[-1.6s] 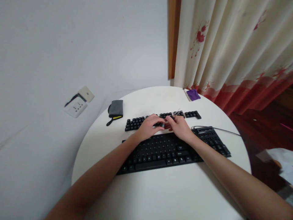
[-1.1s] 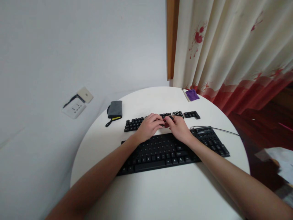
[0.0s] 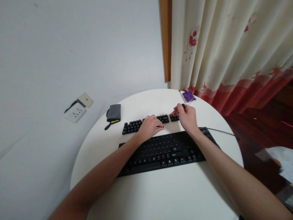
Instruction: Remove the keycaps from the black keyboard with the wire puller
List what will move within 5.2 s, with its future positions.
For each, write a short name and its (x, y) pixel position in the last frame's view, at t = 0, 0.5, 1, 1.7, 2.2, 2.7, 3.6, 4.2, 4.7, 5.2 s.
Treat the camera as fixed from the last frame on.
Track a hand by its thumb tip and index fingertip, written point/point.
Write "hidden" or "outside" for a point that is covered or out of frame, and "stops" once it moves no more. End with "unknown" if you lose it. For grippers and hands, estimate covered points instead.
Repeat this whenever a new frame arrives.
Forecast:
wire keycap puller: (182, 107) (182, 107) (181, 107) (184, 106) (183, 106) (182, 108) (191, 102) stops
wide black keycap: (177, 149) (177, 149) (177, 149) (177, 149) (177, 148) (179, 147) (166, 119) (166, 125) (164, 125) (165, 123)
left hand: (164, 129)/(163, 128) (162, 127)/(163, 119) (161, 126)/(163, 118) (175, 142)/(180, 141) (183, 153)/(182, 149) (183, 150)/(181, 149) (169, 121)/(169, 118) (169, 127)/(168, 125) (168, 125)/(168, 125) (167, 125)/(166, 122)
right hand: (177, 103)/(173, 110) (176, 104)/(173, 110) (175, 105)/(172, 111) (179, 102)/(176, 109) (178, 103)/(175, 110) (176, 105)/(174, 111) (187, 98)/(182, 105) stops

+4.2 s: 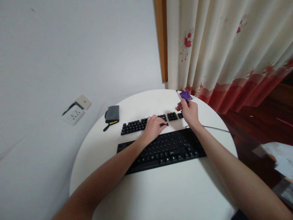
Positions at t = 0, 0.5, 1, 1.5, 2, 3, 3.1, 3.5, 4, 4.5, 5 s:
wire keycap puller: (187, 102) (187, 102) (187, 102) (188, 102) (207, 101) (200, 138) (203, 135) (212, 130) (200, 104) (197, 109) (196, 111)
small black keycap: hidden hidden hidden hidden hidden hidden (197, 139) (199, 138) (190, 115) (189, 115) (188, 117)
left hand: (167, 126)/(167, 125) (166, 125)/(166, 125) (166, 125)/(164, 122) (165, 125)/(165, 118) (163, 122)/(166, 120) (164, 121)/(167, 122) (164, 122)/(166, 122) (164, 122)/(167, 122) (189, 112)/(190, 110) (191, 121)/(188, 114) (189, 122)/(188, 116)
right hand: (182, 98)/(178, 105) (182, 98)/(178, 105) (182, 98)/(178, 105) (183, 97)/(179, 105) (202, 97)/(197, 103) (194, 134)/(196, 141) (198, 132)/(200, 140) (204, 125)/(203, 133) (193, 100)/(191, 108) (192, 107)/(190, 114) (190, 108)/(189, 116)

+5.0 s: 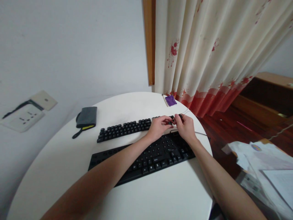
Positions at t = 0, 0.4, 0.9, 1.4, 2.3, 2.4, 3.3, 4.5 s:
wire keycap puller: (180, 117) (182, 117) (190, 114) (190, 114) (190, 114) (190, 114) (191, 114) (194, 135)
small black keycap: (172, 122) (172, 122) (169, 123) (167, 124) (166, 123) (166, 123) (166, 123) hidden
left hand: (174, 127)/(173, 121) (171, 124)/(174, 121) (170, 125)/(171, 123) (167, 126)/(168, 124) (168, 125)/(165, 114) (168, 125)/(165, 114) (167, 125)/(165, 114) (165, 123)/(166, 115)
right hand: (175, 114)/(173, 121) (178, 113)/(175, 122) (186, 110)/(181, 117) (186, 110)/(182, 116) (186, 110)/(182, 116) (186, 110)/(182, 116) (187, 109)/(183, 115) (187, 133)/(190, 142)

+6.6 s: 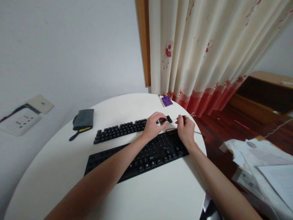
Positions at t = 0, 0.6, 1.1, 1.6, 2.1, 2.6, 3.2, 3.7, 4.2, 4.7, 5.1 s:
wire keycap puller: (184, 119) (189, 118) (190, 118) (189, 118) (189, 119) (195, 126) (187, 135) (192, 123) (183, 115) stops
small black keycap: hidden hidden hidden hidden hidden hidden (183, 141) (184, 129) (173, 119) stops
left hand: (166, 122)/(167, 120) (169, 124)/(170, 124) (167, 125)/(167, 121) (167, 124)/(167, 115) (166, 124)/(166, 115) (168, 122)/(166, 114) (165, 120)/(166, 115) (170, 120)/(173, 120) (172, 122)/(175, 116) (173, 123)/(175, 121) (173, 122)/(174, 121)
right hand: (180, 115)/(176, 122) (187, 114)/(181, 119) (187, 115)/(181, 120) (186, 114)/(181, 121) (185, 115)/(181, 121) (191, 122)/(188, 128) (183, 134)/(186, 141) (186, 119)/(184, 126) (178, 113)/(175, 118) stops

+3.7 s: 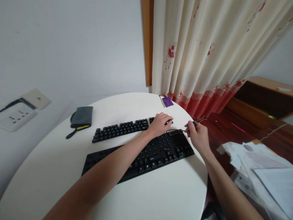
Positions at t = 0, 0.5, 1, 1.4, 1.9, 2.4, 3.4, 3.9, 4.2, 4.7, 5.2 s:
wire keycap puller: (194, 125) (185, 117) (186, 118) (186, 118) (190, 117) (191, 117) (190, 117) (189, 117) (191, 117) (192, 118) (149, 125)
small black keycap: (186, 131) (174, 120) (174, 122) (174, 122) (170, 125) (169, 123) (169, 122) (169, 122) (169, 122) (169, 122) hidden
left hand: (172, 121)/(174, 121) (174, 123)/(177, 117) (175, 123)/(176, 122) (175, 123)/(176, 122) (172, 127)/(172, 127) (171, 126)/(171, 124) (170, 125)/(168, 115) (170, 124)/(168, 115) (164, 114)/(167, 112) (126, 109)/(130, 109) (85, 160)/(92, 155)
right hand: (188, 120)/(185, 127) (181, 114)/(177, 119) (182, 114)/(178, 119) (182, 115)/(178, 120) (188, 113)/(183, 118) (188, 113)/(183, 118) (186, 114)/(182, 119) (186, 114)/(182, 119) (187, 114)/(183, 119) (188, 114)/(183, 119) (141, 124)/(144, 132)

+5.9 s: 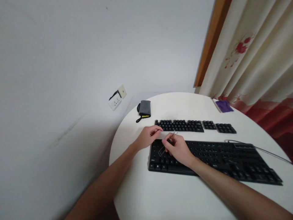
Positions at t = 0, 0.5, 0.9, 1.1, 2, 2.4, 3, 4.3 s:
medium-wide black keycap: (154, 155) (154, 156) (155, 156) (155, 156) (156, 158) (151, 128) (154, 134) (157, 132)
left hand: (160, 132)/(162, 133) (156, 170)/(158, 161) (157, 167)/(157, 162) (157, 164)/(159, 163) (157, 164)/(160, 164) (151, 130)/(152, 130) (155, 135)/(156, 134) (158, 134)/(154, 119)
right hand: (163, 140)/(164, 144) (165, 135)/(168, 141) (165, 136)/(167, 141) stops

